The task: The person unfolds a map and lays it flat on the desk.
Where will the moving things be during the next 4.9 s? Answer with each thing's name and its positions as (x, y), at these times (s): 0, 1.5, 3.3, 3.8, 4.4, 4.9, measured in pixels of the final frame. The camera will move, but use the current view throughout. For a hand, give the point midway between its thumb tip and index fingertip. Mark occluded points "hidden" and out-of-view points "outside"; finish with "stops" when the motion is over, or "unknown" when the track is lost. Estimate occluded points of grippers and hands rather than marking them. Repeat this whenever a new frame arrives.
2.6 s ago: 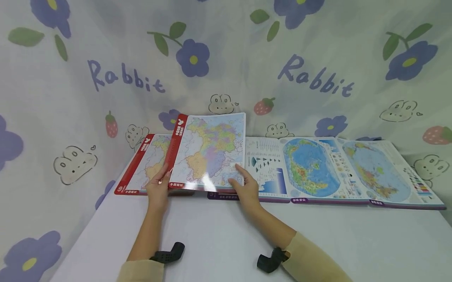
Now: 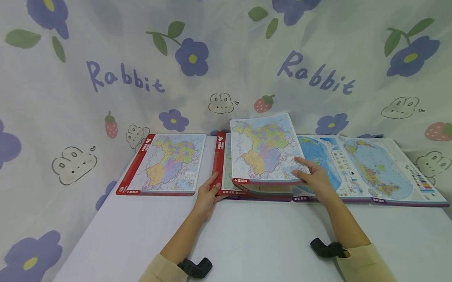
red-edged folding China map: (260, 154) (303, 155) (322, 153) (325, 155) (324, 163) (322, 165)
right hand: (288, 164) (351, 147) unknown

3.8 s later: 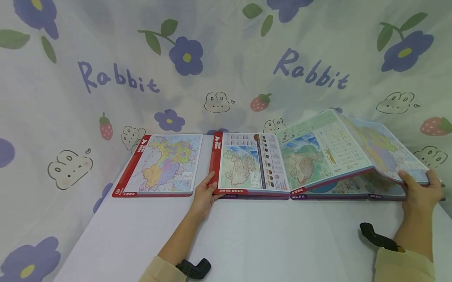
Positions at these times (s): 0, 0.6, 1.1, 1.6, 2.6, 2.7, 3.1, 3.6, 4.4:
red-edged folding China map: (322, 153) (321, 160) stops
right hand: (408, 170) (409, 179) stops

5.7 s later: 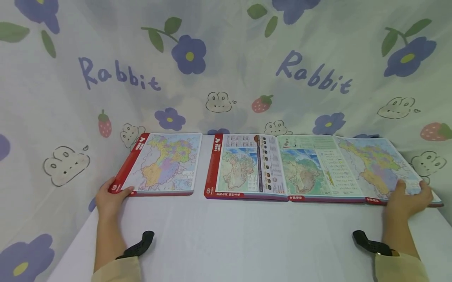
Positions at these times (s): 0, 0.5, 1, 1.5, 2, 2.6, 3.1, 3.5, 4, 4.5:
right hand: (410, 181) (390, 168) (367, 157) (344, 151) (320, 147) (292, 145) (275, 146) (259, 146) (240, 149) (221, 152)

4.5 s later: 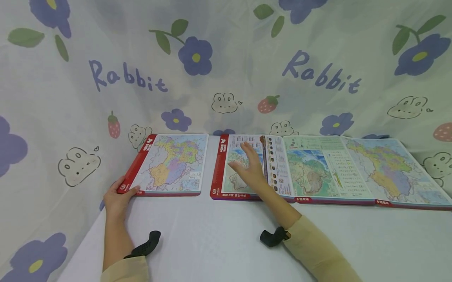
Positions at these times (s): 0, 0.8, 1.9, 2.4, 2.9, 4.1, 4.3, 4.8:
red-edged folding China map: (167, 163) (167, 164) (170, 165) (170, 166) (171, 165) (187, 153) (193, 153) (215, 152)
left hand: (119, 181) (119, 181) (122, 182) (126, 183) (127, 180) (136, 168) (143, 166) (165, 164)
right hand: (227, 153) (198, 165) (185, 176) (189, 173) (182, 178) (200, 168) (207, 168) (229, 168)

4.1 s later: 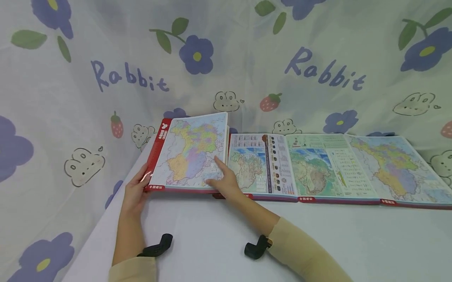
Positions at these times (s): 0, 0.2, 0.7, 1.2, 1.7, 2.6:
red-edged folding China map: (189, 153) (195, 153) (216, 152) (235, 153) (254, 157) (272, 152)
left hand: (138, 168) (145, 166) (167, 164) (188, 166) (209, 172) (213, 177)
right hand: (202, 168) (209, 168) (231, 168) (253, 169) (273, 173) (299, 162)

